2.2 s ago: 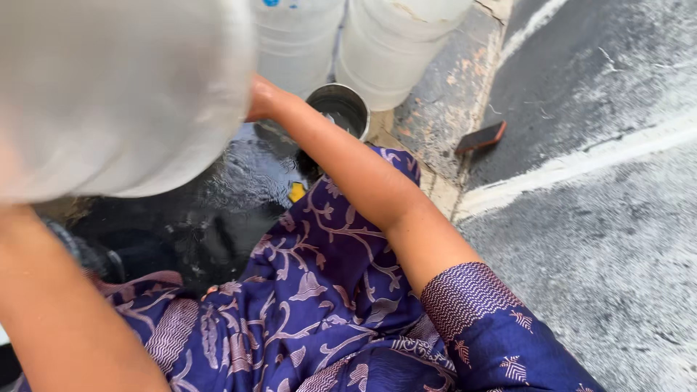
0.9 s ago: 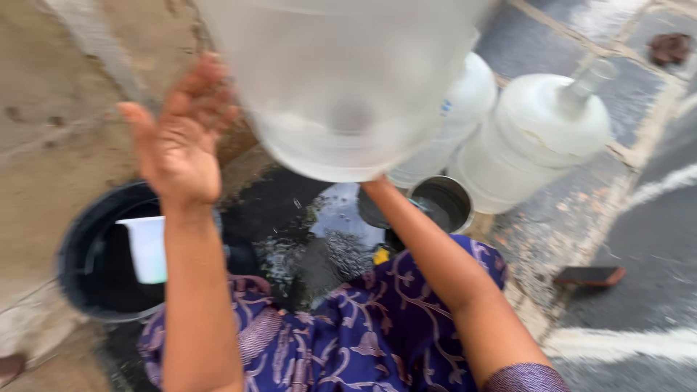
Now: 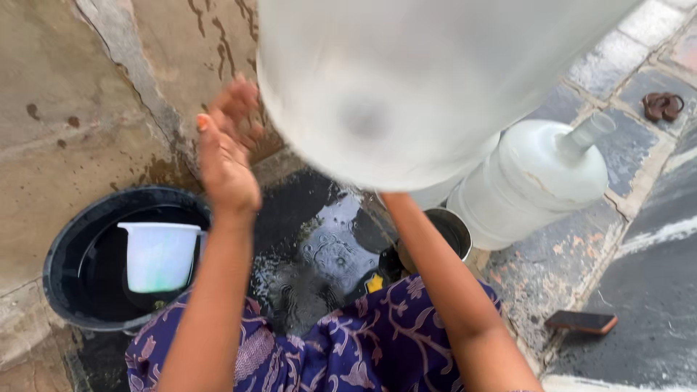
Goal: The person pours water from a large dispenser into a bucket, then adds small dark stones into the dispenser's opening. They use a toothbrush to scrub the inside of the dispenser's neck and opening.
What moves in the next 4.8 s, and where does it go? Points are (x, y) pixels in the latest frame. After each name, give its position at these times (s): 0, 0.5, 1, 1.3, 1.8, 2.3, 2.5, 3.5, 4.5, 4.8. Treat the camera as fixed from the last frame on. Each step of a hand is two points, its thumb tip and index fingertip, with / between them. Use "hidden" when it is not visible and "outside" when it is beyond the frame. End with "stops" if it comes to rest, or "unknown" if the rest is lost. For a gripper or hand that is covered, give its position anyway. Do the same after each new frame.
large translucent plastic water jug: (414, 71) (437, 35) (381, 43) (392, 27) (365, 54) (376, 40) (361, 35) (214, 74) (237, 46) (406, 42)
left hand: (204, 122)/(249, 105) (295, 149)/(320, 138) (303, 147)/(317, 138) (303, 148)/(317, 140) (298, 142)/(313, 133) (302, 146)/(316, 143) (302, 154)/(318, 150) (111, 91)/(149, 76) (152, 107)/(190, 78) (218, 113)/(252, 87)
right hand: (350, 137)/(356, 118) (341, 137)/(346, 120) (330, 146)/(337, 132) (344, 136)/(350, 125) (323, 154)/(328, 142) (333, 138)/(335, 129) (324, 144)/(328, 130) (329, 169)/(335, 146) (328, 167)/(342, 138) (348, 161)/(353, 138)

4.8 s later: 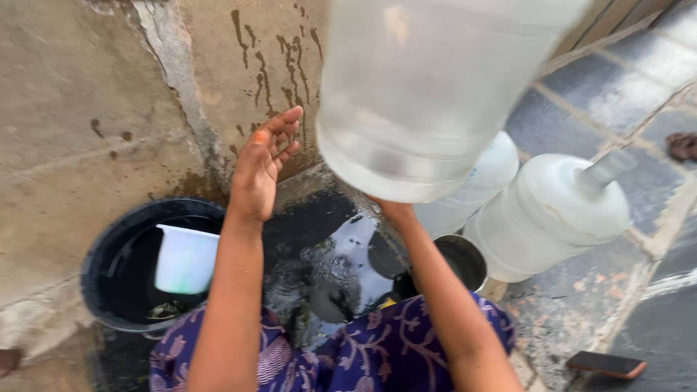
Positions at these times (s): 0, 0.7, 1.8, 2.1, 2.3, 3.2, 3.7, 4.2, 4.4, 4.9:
large translucent plastic water jug: (425, 82) (258, 84) (378, 89) (490, 100) (420, 92) (412, 90) (281, 87) (439, 94) (311, 100) (459, 87)
left hand: (255, 138)/(285, 117) (181, 134)/(219, 108) (247, 154)/(268, 123) (237, 136)/(261, 121) (212, 135)/(242, 120) (231, 135)/(256, 124) (205, 137)/(231, 108) (271, 120)/(286, 103) (215, 130)/(244, 104) (287, 133)/(301, 97)
right hand: (364, 187)/(371, 166) (363, 184)/(389, 154) (357, 199)/(372, 173) (355, 206)/(364, 175) (354, 213)/(360, 181) (353, 221)/(355, 201) (368, 189)/(390, 162) (367, 199)/(377, 174) (356, 206)/(364, 178) (370, 189)/(381, 165)

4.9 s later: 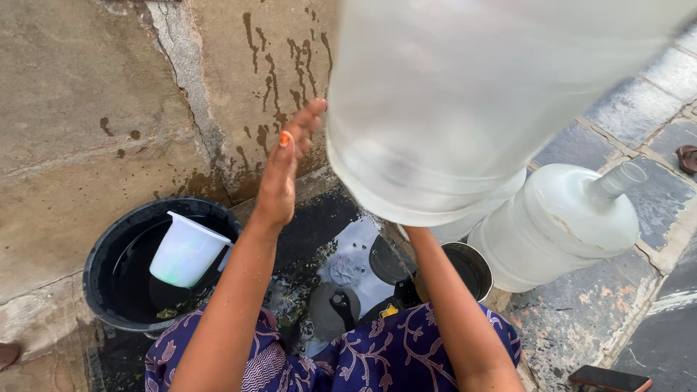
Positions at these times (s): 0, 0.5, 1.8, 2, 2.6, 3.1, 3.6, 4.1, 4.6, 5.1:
large translucent plastic water jug: (463, 93) (244, 93) (408, 98) (485, 99) (261, 101) (446, 109) (256, 70) (411, 88) (302, 94) (473, 113)
left hand: (286, 137)/(302, 101) (195, 136)/(225, 110) (259, 156)/(292, 120) (284, 156)/(295, 133) (214, 145)/(234, 137) (220, 140)/(238, 152) (198, 135)/(234, 122) (210, 132)/(252, 112) (195, 141)/(235, 115) (226, 131)/(244, 109)
right hand: (373, 193)/(384, 169) (359, 202)/(370, 174) (363, 200)/(379, 174) (374, 199)/(389, 171) (355, 204)/(376, 172) (376, 204)/(392, 170) (362, 188)/(389, 158) (360, 217)/(367, 188) (357, 191)/(367, 168) (368, 193)/(374, 172)

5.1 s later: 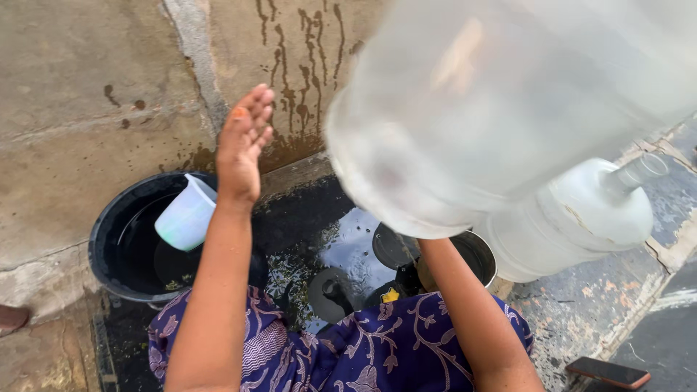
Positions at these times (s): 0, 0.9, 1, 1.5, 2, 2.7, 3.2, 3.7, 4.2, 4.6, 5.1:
large translucent plastic water jug: (501, 103) (418, 67) (404, 82) (399, 53) (417, 67) (392, 48) (443, 59) (396, 64) (362, 64) (480, 67) (490, 51)
left hand: (243, 112)/(262, 89) (337, 156)/(359, 158) (340, 156)/(362, 156) (333, 153)/(355, 151) (336, 159)/(356, 158) (331, 162)/(347, 157) (345, 161)/(360, 156) (251, 118)/(276, 97) (218, 132)/(266, 89) (291, 135)/(316, 117) (347, 160)/(371, 160)
right hand: (384, 183)/(391, 161) (395, 128)/(389, 123) (378, 134)/(374, 134) (363, 135)/(366, 129) (371, 142)/(375, 139) (359, 151)/(367, 146) (358, 152)/(383, 140) (371, 165)/(421, 147) (365, 185)/(390, 162) (375, 154)/(382, 141) (384, 146)/(390, 137)

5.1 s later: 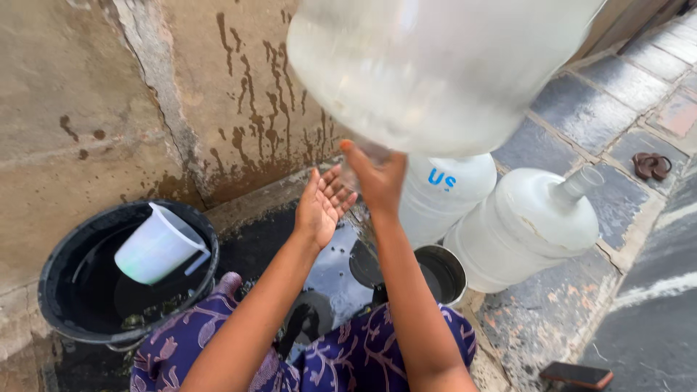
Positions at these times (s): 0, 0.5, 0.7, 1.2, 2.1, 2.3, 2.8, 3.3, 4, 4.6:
large translucent plastic water jug: (436, 65) (375, 78) (397, 65) (373, 72) (343, 114) (265, 124) (452, 117) (323, 133) (282, 150) (445, 127)
left hand: (312, 175)/(336, 173) (312, 176)/(332, 175) (309, 174)/(329, 177) (234, 134)/(269, 140) (175, 116)/(216, 95) (164, 120)/(197, 97) (231, 121)/(256, 87) (159, 126)/(174, 86) (148, 148)/(149, 113) (178, 138)/(226, 126)
right hand: (346, 159)/(352, 150) (326, 162)/(330, 152) (335, 152)/(343, 150) (343, 165)/(351, 158) (339, 196)/(346, 186) (338, 190)/(347, 178) (357, 170)/(363, 158) (350, 169)/(360, 155) (333, 193)/(337, 175) (364, 166)/(366, 155)

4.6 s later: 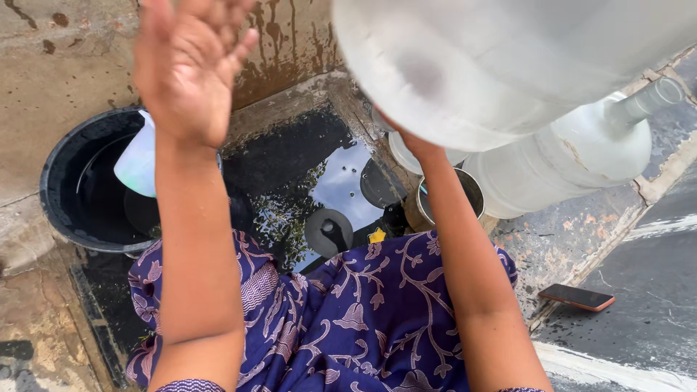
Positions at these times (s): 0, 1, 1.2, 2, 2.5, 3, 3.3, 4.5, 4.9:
large translucent plastic water jug: (490, 54) (510, 47) (435, 55) (458, 31) (304, 25) (353, 47) (262, 45) (245, 47) (36, 284)
left hand: (157, 25)/(221, 19) (193, 11)/outside (122, 4)/outside (193, 19)/outside (133, 24)/outside outside (93, 29)/outside (34, 202)/outside unknown
right hand: (386, 96)/(389, 83) (376, 105)/(379, 90) (379, 108)/(380, 94) (385, 102)/(387, 88) (351, 110)/(360, 96) (366, 115)/(368, 102) (349, 113)/(357, 99) (387, 78)/(309, 65) (42, 274)/(52, 272)

